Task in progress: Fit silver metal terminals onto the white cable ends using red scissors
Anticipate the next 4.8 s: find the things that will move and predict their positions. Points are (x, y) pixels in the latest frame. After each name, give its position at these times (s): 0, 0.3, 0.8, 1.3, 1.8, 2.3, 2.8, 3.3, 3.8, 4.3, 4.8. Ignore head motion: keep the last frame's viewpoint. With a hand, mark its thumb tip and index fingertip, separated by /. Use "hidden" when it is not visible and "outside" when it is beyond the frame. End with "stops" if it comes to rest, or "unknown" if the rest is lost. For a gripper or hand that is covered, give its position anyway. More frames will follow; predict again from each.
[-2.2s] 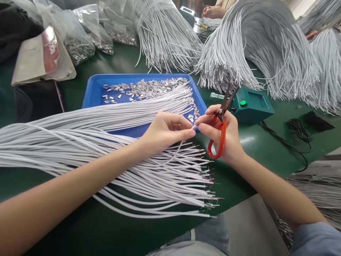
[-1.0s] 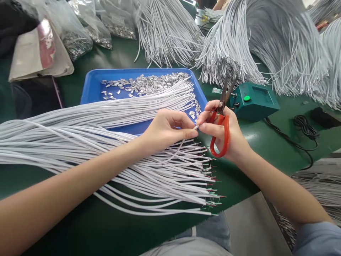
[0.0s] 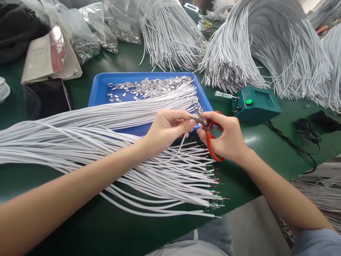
red-handled scissors: (208, 128) (209, 128) (208, 129) (208, 130) (209, 131) (229, 121) (226, 124) (224, 123) (228, 122) (225, 124) (222, 124)
single white cable: (183, 140) (183, 140) (183, 141) (182, 142) (183, 143) (187, 145) (187, 146) (187, 147) (191, 146) (187, 146) (198, 138)
left hand: (206, 125)/(201, 128) (209, 127)/(201, 130) (207, 127)/(201, 129) (206, 128)/(203, 128) (204, 129)/(200, 131) (206, 135)/(201, 137) (204, 136)/(199, 138) (204, 135)/(200, 140) (209, 137)/(202, 141) (204, 134)/(200, 137) (202, 135)/(201, 139)
right hand: (199, 132)/(197, 121) (199, 133)/(197, 122) (199, 134)/(196, 123) (199, 136)/(195, 123) (201, 137)/(194, 126) (204, 126)/(210, 113) (201, 130)/(208, 117) (200, 132)/(211, 121) (201, 130)/(213, 119) (200, 129)/(211, 119) (199, 134)/(210, 123)

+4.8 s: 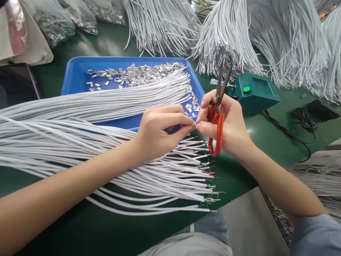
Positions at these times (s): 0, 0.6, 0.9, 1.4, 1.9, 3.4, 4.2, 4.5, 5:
red-handled scissors: (217, 112) (222, 108) (223, 106) (224, 107) (219, 111) (223, 107) (218, 121) (217, 119) (225, 113)
single white cable: (191, 129) (192, 128) (180, 142) (190, 120) (190, 121) (181, 130) (181, 142) stops
left hand: (195, 126)/(194, 131) (200, 128)/(196, 134) (201, 129)/(196, 134) (198, 123)/(194, 129) (198, 122)/(193, 128) (193, 120)/(193, 123) (199, 132)/(194, 134) (198, 134)/(193, 133) (197, 132)/(196, 132)
right hand: (192, 125)/(203, 112) (191, 123)/(207, 109) (192, 120)/(208, 108) (194, 118)/(210, 109) (190, 119)/(207, 110) (198, 112)/(211, 103) (194, 124)/(200, 114) (194, 124)/(201, 114) (201, 112)/(211, 104)

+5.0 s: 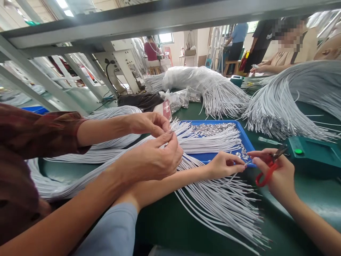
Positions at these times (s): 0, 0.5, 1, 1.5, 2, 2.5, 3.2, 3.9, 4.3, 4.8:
red-handled scissors: (272, 162) (310, 152) (315, 152) (314, 163) (314, 183) (311, 192) (330, 196) (322, 167) (316, 166) (316, 166)
single white cable: (235, 174) (262, 224) (260, 228) (259, 231) (259, 231) (261, 234) (261, 234) (262, 234) (264, 234) (264, 235)
teal tester box with clip: (314, 156) (314, 156) (305, 153) (302, 166) (298, 182) (291, 192) (290, 185) (288, 182) (295, 187) (291, 192)
left hand: (248, 170)/(247, 170) (259, 221)/(261, 227) (253, 224)/(255, 231) (251, 225)/(252, 230) (253, 228)/(249, 227) (252, 228)/(247, 227) unknown
right hand: (252, 157)/(260, 153) (300, 139)/(310, 139) (302, 161)/(299, 139) (304, 176)/(300, 151) (304, 199)/(300, 169) (300, 210)/(289, 177) (307, 191)/(310, 177) (316, 166)/(314, 154) (305, 170)/(291, 163) (249, 170)/(249, 167)

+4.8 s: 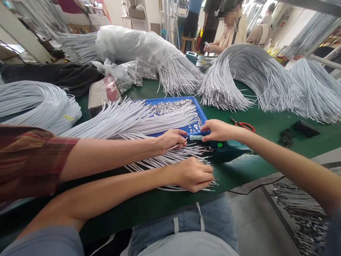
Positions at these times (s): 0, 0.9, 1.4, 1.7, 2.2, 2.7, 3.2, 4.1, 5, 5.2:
right hand: (202, 139)/(202, 137) (203, 138)/(205, 140) (204, 138)/(207, 141) (203, 138)/(207, 141) (199, 141)/(198, 134) (203, 139)/(206, 138) (191, 138)/(192, 136) (207, 138)/(211, 137) (207, 135)/(210, 138) (205, 136)/(205, 133)

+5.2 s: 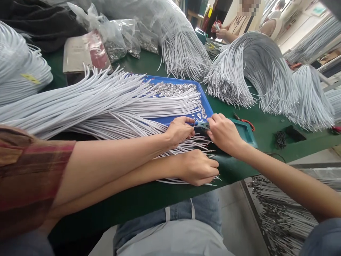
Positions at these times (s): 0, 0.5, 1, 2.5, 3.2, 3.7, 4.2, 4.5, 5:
red-handled scissors: (244, 122) (244, 122) (244, 122) (244, 122) (244, 122) (245, 122) (245, 120) (265, 128) (245, 129)
single white cable: (217, 177) (219, 177) (219, 178) (220, 177) (217, 177) (214, 170) (223, 121) (227, 114) (225, 107)
teal tester box with clip: (238, 136) (238, 136) (238, 136) (238, 136) (229, 133) (241, 131) (241, 131) (241, 131) (234, 132)
left hand: (214, 175)/(205, 174) (214, 175)/(207, 175) (213, 175)/(207, 174) (213, 174)/(206, 174) (213, 175)/(204, 174) (213, 169)/(209, 172) (224, 124)/(221, 130) (226, 118)/(227, 125) (224, 111)/(225, 119)
right hand: (209, 128)/(208, 125) (198, 125)/(197, 129) (201, 124)/(202, 132) (206, 130)/(209, 129) (230, 112)/(222, 120) (255, 129)/(253, 124) (245, 123)/(244, 117) (256, 127)/(263, 114) (244, 130)/(247, 117)

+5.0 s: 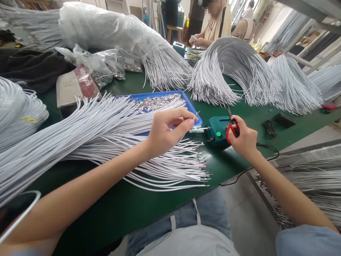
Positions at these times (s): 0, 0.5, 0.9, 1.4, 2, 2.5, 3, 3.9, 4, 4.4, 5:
red-handled scissors: (232, 127) (246, 108) hidden (188, 15) (186, 33) (191, 32) (193, 40) (199, 28) hidden (172, 64) (169, 74)
single white cable: (194, 118) (190, 114) (161, 116) (160, 114) (164, 110) (159, 115) (167, 97) (172, 99) (166, 94) (145, 110) (147, 88)
teal tester box with clip: (221, 132) (234, 114) (237, 103) stops
left hand: (194, 122)/(197, 128) (192, 117)/(195, 123) (175, 94)/(180, 99) (168, 91)/(169, 106) (172, 94)/(171, 111) (172, 99)/(169, 106) (171, 100)/(171, 102) (171, 102)/(173, 105) (167, 97)/(170, 100) (153, 84)/(160, 87) (156, 89)/(165, 83)
right hand: (231, 129)/(231, 116) (243, 111)/(246, 101) (212, 52)/(232, 40) (174, 83)/(186, 73) (169, 97)/(182, 76) (175, 90)/(183, 76) (172, 101)/(183, 79) (177, 96)/(186, 76) (175, 89)/(181, 71) (165, 103)/(162, 77) (162, 108)/(160, 80)

